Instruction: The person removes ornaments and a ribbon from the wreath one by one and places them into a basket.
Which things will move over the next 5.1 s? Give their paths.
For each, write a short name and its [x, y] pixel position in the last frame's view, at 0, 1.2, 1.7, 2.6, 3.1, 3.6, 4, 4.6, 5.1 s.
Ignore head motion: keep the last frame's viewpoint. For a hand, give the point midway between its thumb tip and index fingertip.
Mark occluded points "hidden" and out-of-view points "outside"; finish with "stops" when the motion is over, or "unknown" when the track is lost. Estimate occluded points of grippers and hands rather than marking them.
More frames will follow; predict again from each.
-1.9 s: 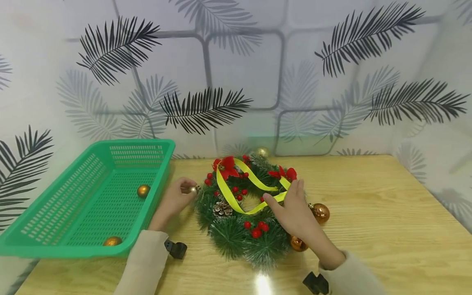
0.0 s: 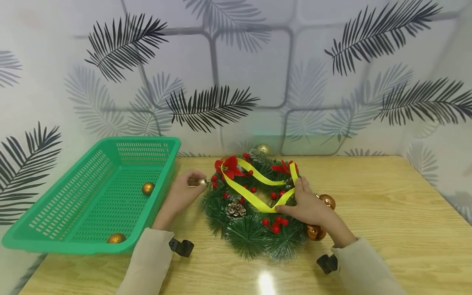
green Christmas wreath: [256, 205] [259, 206] [260, 207] [262, 212] stops
small pale gold ball ornament: [201, 182] [202, 180] [202, 179] [202, 179] [200, 177] [199, 178] [200, 178] [195, 172] [171, 167]
left hand: [209, 178] [210, 176] [209, 175] [209, 175] [206, 173] [207, 174] [208, 174] [202, 169] [180, 164]

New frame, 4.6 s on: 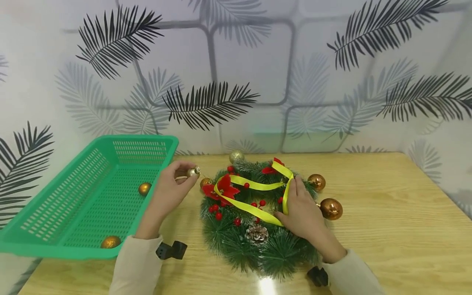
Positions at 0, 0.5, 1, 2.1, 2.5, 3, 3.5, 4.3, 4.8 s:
small pale gold ball ornament: [193, 173] [169, 168] [139, 169] [123, 223] stops
small orange-gold ball ornament: [206, 184] [206, 184] [206, 184] [206, 184] [206, 184] [206, 184] [206, 184] [206, 184] [191, 201]
left hand: [201, 169] [178, 164] [151, 164] [145, 170] [166, 165] [199, 171] [204, 175] [205, 179] [210, 187]

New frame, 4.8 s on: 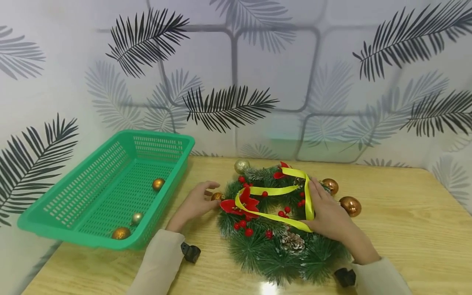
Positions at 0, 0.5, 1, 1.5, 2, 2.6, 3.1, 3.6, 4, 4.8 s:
small orange-gold ball ornament: [217, 197] [218, 197] [215, 193] [214, 190] [213, 187] [212, 183] [213, 182] [204, 176] [195, 175] [168, 171]
left hand: [222, 189] [224, 194] [219, 189] [218, 186] [218, 184] [218, 180] [218, 179] [209, 173] [199, 171] [174, 169]
right hand: [299, 196] [298, 194] [297, 192] [301, 186] [298, 192] [299, 194] [296, 196] [293, 195] stops

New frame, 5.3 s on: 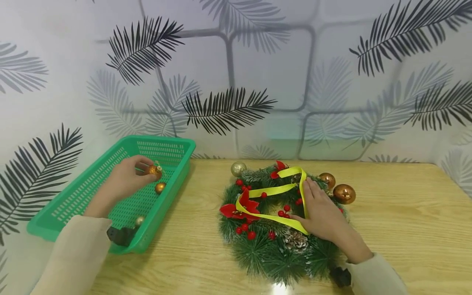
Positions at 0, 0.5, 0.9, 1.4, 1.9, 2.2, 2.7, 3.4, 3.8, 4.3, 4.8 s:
small orange-gold ball ornament: [154, 171] [151, 172] [150, 179] [152, 209] stops
glittery gold ball ornament: [238, 170] [238, 170] [238, 170] [238, 170] [238, 170] [238, 170] [238, 170] [238, 170] [238, 170] [238, 170] [226, 183]
left hand: [165, 169] [162, 170] [160, 175] [163, 171] [174, 162] [189, 161] [215, 168] [224, 178] [228, 179] stops

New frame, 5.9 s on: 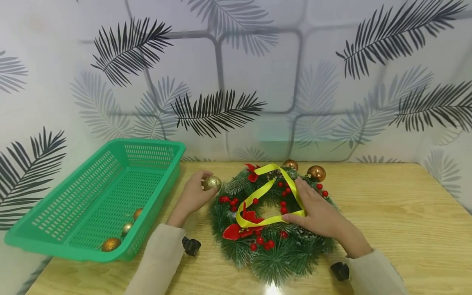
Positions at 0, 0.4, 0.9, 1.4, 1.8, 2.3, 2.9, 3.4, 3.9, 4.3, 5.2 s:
glittery gold ball ornament: [212, 184] [211, 182] [210, 179] [200, 178] [184, 172] [160, 168] [149, 174] [139, 166] [130, 166] [132, 173] [155, 170]
left hand: [218, 178] [217, 177] [215, 174] [206, 172] [193, 167] [171, 163] [160, 167] [152, 161] [145, 161] [146, 167] [147, 176]

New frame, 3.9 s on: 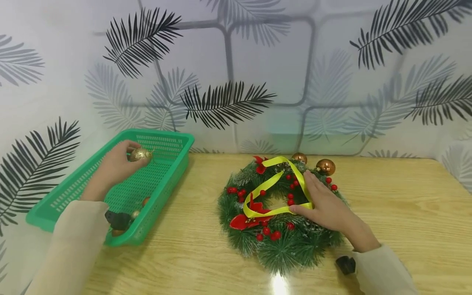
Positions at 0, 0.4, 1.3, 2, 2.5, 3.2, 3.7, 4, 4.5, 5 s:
green Christmas wreath: hidden hidden hidden [281, 213] [281, 213] [281, 212] [281, 211] [281, 211] [275, 216] [274, 219]
glittery gold ball ornament: [141, 157] [143, 163] [164, 161] stops
left hand: [155, 153] [156, 159] [157, 167] [161, 163] [168, 155] [196, 153] [211, 156] [211, 159] [215, 163] [221, 165]

